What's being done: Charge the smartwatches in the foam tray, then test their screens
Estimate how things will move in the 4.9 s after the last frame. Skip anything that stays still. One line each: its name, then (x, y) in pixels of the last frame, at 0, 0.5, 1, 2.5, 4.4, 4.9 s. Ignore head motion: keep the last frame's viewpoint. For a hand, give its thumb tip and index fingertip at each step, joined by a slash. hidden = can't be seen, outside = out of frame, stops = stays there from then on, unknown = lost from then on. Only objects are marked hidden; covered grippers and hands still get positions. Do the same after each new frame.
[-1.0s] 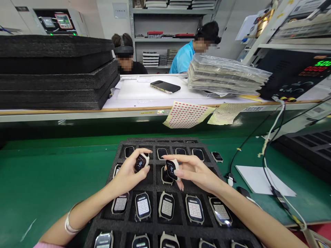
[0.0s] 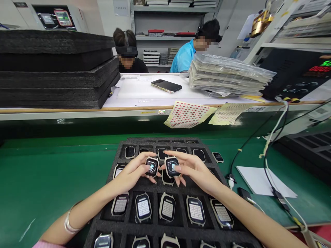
silver smartwatch body: (152, 167) (152, 167) (152, 168) (144, 171) stops
silver smartwatch body: (172, 167) (172, 168) (188, 174) hidden hidden hidden
silver smartwatch body: (168, 178) (168, 178) (168, 178) (150, 149) hidden hidden
silver smartwatch body: (130, 152) (130, 152) (130, 152) (130, 144) hidden hidden
left hand: (153, 164)/(159, 155) (153, 166)/(158, 157) (156, 166)/(157, 158) (136, 146)/(133, 146) unknown
right hand: (172, 165)/(164, 150) (170, 167)/(164, 153) (189, 183)/(182, 168) (150, 144)/(146, 136) (161, 175)/(154, 163) unknown

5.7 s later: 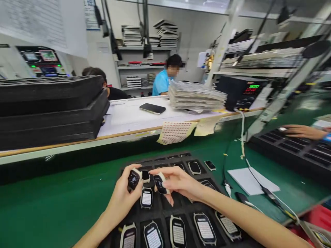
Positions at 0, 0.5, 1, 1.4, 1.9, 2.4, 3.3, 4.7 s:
silver smartwatch body: (160, 183) (155, 178) (157, 178) (158, 179) (165, 193) (169, 195) stops
silver smartwatch body: (145, 176) hidden hidden hidden hidden hidden (147, 176) (149, 168)
silver smartwatch body: hidden hidden hidden hidden (154, 171) (157, 171) (159, 162) (168, 164)
left hand: (140, 179)/(140, 166) (138, 175)/(138, 166) (136, 174)/(140, 164) (137, 176)/(141, 166) (137, 175)/(140, 166) (136, 173)/(138, 167) (146, 173)/(144, 173) (156, 168)/(155, 159)
right hand: (163, 184)/(149, 172) (157, 171)/(147, 168) (155, 174)/(148, 166) (154, 179)/(148, 167) (169, 203)/(157, 184) (157, 173)/(157, 168) (162, 158)/(155, 151) (171, 162)/(160, 154)

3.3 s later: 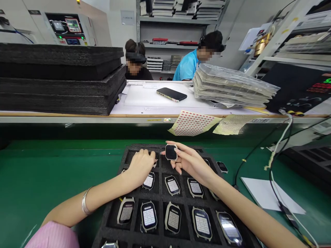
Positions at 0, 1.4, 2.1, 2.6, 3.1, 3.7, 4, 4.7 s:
silver smartwatch body: (154, 162) (159, 155) (160, 159) (160, 158) (159, 159) (159, 157) stops
silver smartwatch body: (171, 152) (182, 156) (180, 158) (179, 159) (179, 160) (180, 160) (179, 159) (181, 156)
left hand: (154, 158)/(151, 158) (166, 157)/(166, 148) (166, 161)/(167, 149) (166, 162)/(167, 149) (165, 162)/(167, 148) (164, 161)/(166, 147) (167, 160)/(163, 146) (160, 152)/(162, 149)
right hand: (174, 149)/(167, 140) (185, 155)/(173, 144) (180, 159)/(171, 148) (179, 160)/(169, 148) (179, 161)/(169, 148) (180, 161)/(170, 150) (180, 159)/(170, 147) (180, 156)/(174, 148)

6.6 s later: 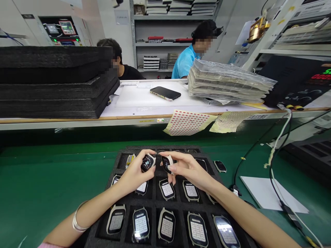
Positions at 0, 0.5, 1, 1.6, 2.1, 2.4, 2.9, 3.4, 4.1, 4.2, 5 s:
left hand: (154, 167)/(156, 154) (153, 167)/(156, 155) (152, 166)/(156, 155) (152, 167)/(155, 155) (150, 160)/(154, 147) (152, 161)/(156, 150) (155, 165)/(154, 153) (154, 165)/(155, 153) (152, 167)/(154, 156) stops
right hand: (169, 166)/(159, 151) (169, 167)/(159, 154) (169, 167)/(159, 154) (170, 168)/(161, 156) (171, 156)/(164, 151) (171, 158)/(164, 152) (171, 161)/(163, 150) (169, 167)/(161, 155) (171, 168)/(164, 158) stops

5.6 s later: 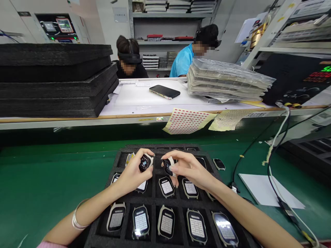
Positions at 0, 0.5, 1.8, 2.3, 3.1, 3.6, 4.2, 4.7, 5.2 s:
silver smartwatch body: (145, 163) (150, 158) (152, 161) (151, 162) (145, 161) (145, 161) hidden hidden hidden
silver smartwatch body: hidden hidden (180, 165) (181, 162) (179, 163) (190, 162) (224, 170) (284, 214) (260, 193)
silver smartwatch body: (201, 162) (201, 162) (201, 162) (201, 162) (201, 162) (201, 162) (201, 162) (209, 178) (200, 159)
left hand: (150, 165)/(153, 155) (151, 157)/(154, 148) (156, 158)/(157, 151) (158, 158)/(158, 154) (147, 162)/(143, 150) (131, 155)/(132, 152) (190, 162)/(187, 162) (204, 176)/(197, 178) (238, 172)/(240, 158)
right hand: (170, 167)/(163, 159) (170, 153)/(163, 152) (168, 168)/(162, 151) (180, 155)/(181, 158) (176, 164)/(177, 155) (186, 160)/(187, 156) (232, 169)/(219, 155) (285, 218)/(246, 183) (266, 197)/(227, 161)

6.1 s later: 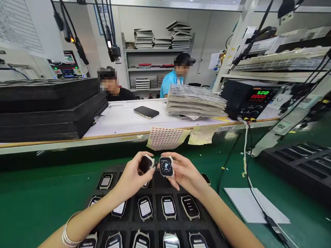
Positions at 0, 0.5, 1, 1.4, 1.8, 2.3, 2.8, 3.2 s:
left hand: (153, 168)/(153, 155) (153, 173)/(156, 156) (151, 170)/(152, 153) (151, 171)/(151, 153) (152, 173)/(153, 154) (151, 173)/(153, 156) (146, 157)/(151, 157) (146, 162)/(150, 151)
right hand: (172, 163)/(162, 154) (171, 169)/(163, 158) (172, 170)/(163, 158) (173, 171)/(164, 158) (170, 171)/(162, 158) (169, 172)/(161, 160) (168, 159)/(160, 152) (169, 161)/(163, 149)

